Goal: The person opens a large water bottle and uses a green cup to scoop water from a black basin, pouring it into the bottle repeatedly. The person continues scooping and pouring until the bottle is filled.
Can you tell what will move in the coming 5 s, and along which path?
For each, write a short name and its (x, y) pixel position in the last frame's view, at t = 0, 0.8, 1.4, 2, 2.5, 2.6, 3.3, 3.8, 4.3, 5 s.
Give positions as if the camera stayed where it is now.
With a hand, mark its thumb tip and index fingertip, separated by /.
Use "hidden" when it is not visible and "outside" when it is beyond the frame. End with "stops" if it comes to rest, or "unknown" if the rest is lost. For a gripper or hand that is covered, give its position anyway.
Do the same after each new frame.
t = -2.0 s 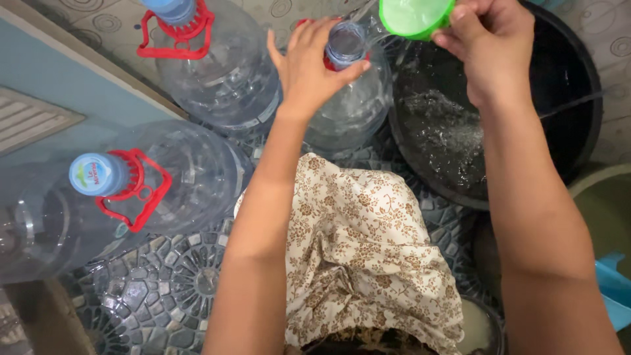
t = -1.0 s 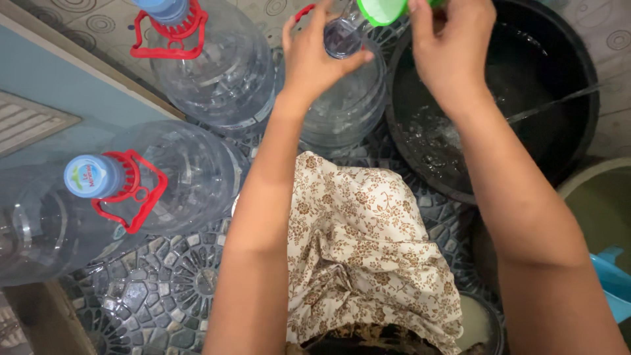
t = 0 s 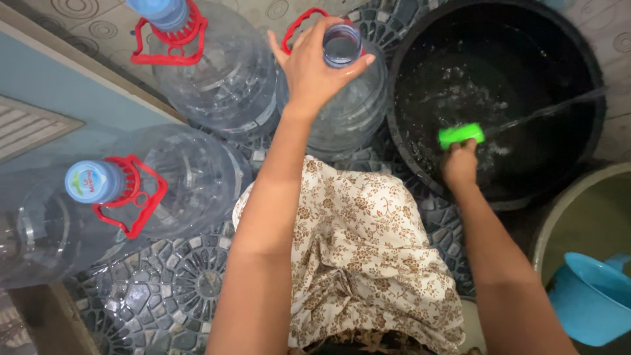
green plastic cup: (461, 135) (411, 15) (400, 11) (388, 15) (474, 91) (461, 120) (424, 29) (400, 10) (397, 9) (433, 135)
left hand: (371, 60)/(340, 23) (373, 67)/(343, 17) (363, 73)/(333, 8) (367, 77)/(272, 29) (283, 56)/(282, 50) (294, 60)/(282, 51) (366, 136)/(364, 121) (301, 48)/(305, 16) (326, 59)/(313, 9) (368, 70)/(329, 22)
right hand: (450, 150)/(453, 145) (453, 2)/(452, 9) outside/(436, 9) (401, 27)/(412, 25) (461, 118)/(467, 109) (451, 139)/(453, 132) (462, 35)/(462, 44) outside/(441, 1) (421, 1)/(433, 3) (449, 142)/(452, 141)

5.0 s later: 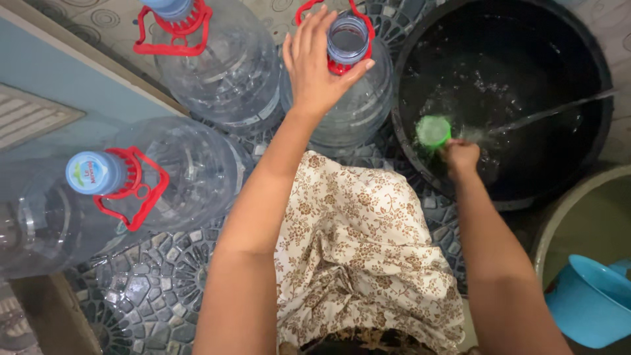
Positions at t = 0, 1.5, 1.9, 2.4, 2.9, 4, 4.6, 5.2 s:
green plastic cup: (434, 132) (403, 5) (407, 17) (426, 137) (426, 23) (401, 5) (482, 96) (428, 47)
left hand: (371, 65)/(332, 15) (368, 64)/(328, 24) (367, 65)/(329, 25) (365, 62)/(332, 22) (366, 60)/(306, 11) (368, 65)/(304, 15) (371, 87)/(306, 22) (367, 66)/(303, 15)
right hand: (450, 139)/(453, 139) outside/(445, 1) (425, 51)/(438, 53) (443, 143)/(445, 141) (467, 30)/(465, 38) outside (465, 121)/(470, 116) (460, 66)/(457, 71)

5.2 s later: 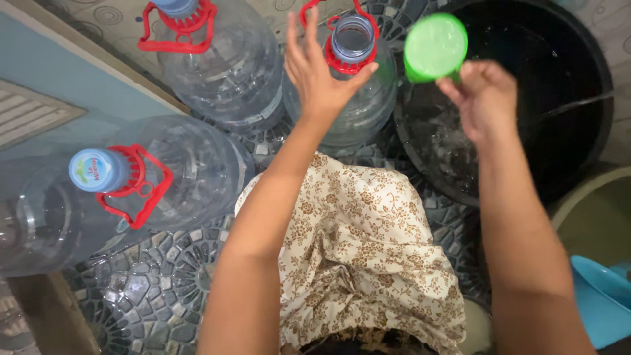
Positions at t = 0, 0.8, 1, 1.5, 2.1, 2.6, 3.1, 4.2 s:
green plastic cup: (435, 47) (424, 34) (421, 30) (411, 18) (433, 140) (428, 32) (419, 9) (487, 57)
left hand: (373, 66)/(310, 15) (375, 69)/(332, 18) (374, 70)/(330, 18) (371, 73)/(314, 14) (369, 73)/(299, 21) stops

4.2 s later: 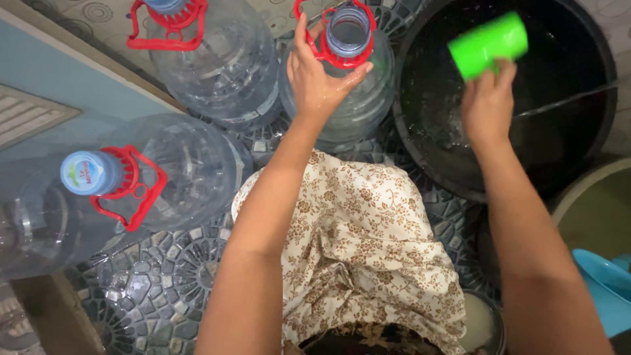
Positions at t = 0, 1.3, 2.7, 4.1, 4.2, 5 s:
green plastic cup: (487, 45) (407, 1) (433, 121) hidden hidden (428, 123)
left hand: (369, 68)/(298, 17) (368, 66)/(289, 22) (369, 69)/(318, 22) stops
right hand: (472, 85)/(478, 80) outside (461, 125)/(455, 129) outside/(461, 9) outside/(436, 4) (436, 131)/(440, 132)

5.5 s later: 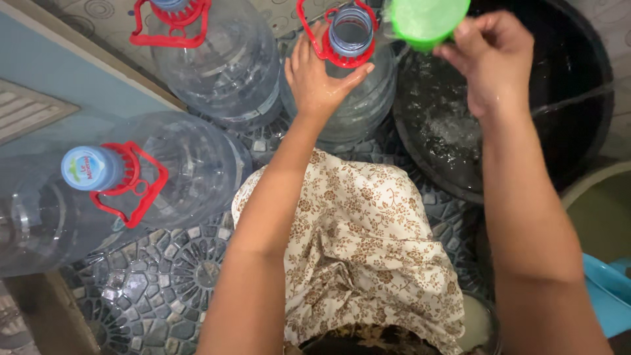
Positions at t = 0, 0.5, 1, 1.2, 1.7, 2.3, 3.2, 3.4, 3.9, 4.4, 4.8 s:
green plastic cup: (427, 20) (416, 13) (402, 5) (397, 8) (482, 75) (438, 52) (413, 17) (403, 4) (399, 3) (438, 22) (445, 131)
left hand: (371, 71)/(323, 24) (372, 72)/(323, 26) (373, 70)/(291, 20) (377, 68)/(299, 12) (371, 46)/(324, 4) (371, 46)/(333, 15) (306, 2)/outside (292, 3)/(289, 8) (294, 17)/(284, 7) (346, 31)/outside (368, 57)/(339, 14)

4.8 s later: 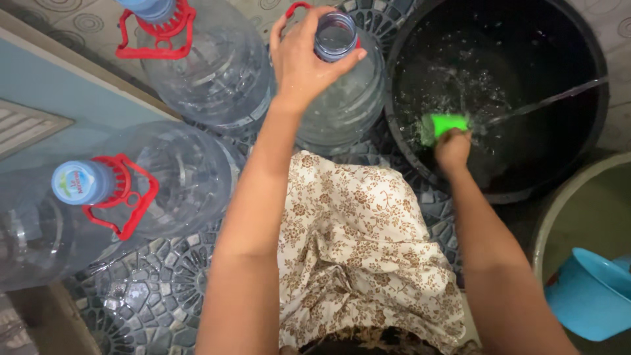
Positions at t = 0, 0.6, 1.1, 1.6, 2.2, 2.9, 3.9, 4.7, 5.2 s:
green plastic cup: (445, 127) (429, 20) (407, 1) outside (384, 4) (466, 127) (401, 9) (383, 6) (423, 18)
left hand: (361, 54)/(331, 12) (362, 55)/(329, 17) (353, 53)/(312, 5) (287, 14)/(291, 8) (302, 17)/outside (298, 31)/(305, 20) (297, 36)/(300, 34) (275, 28)/(282, 29) (310, 39)/(270, 20)
right hand: (445, 131)/(445, 133) (460, 33)/(462, 43) outside outside outside (456, 143)/(455, 139) outside outside (426, 59)/(435, 55)

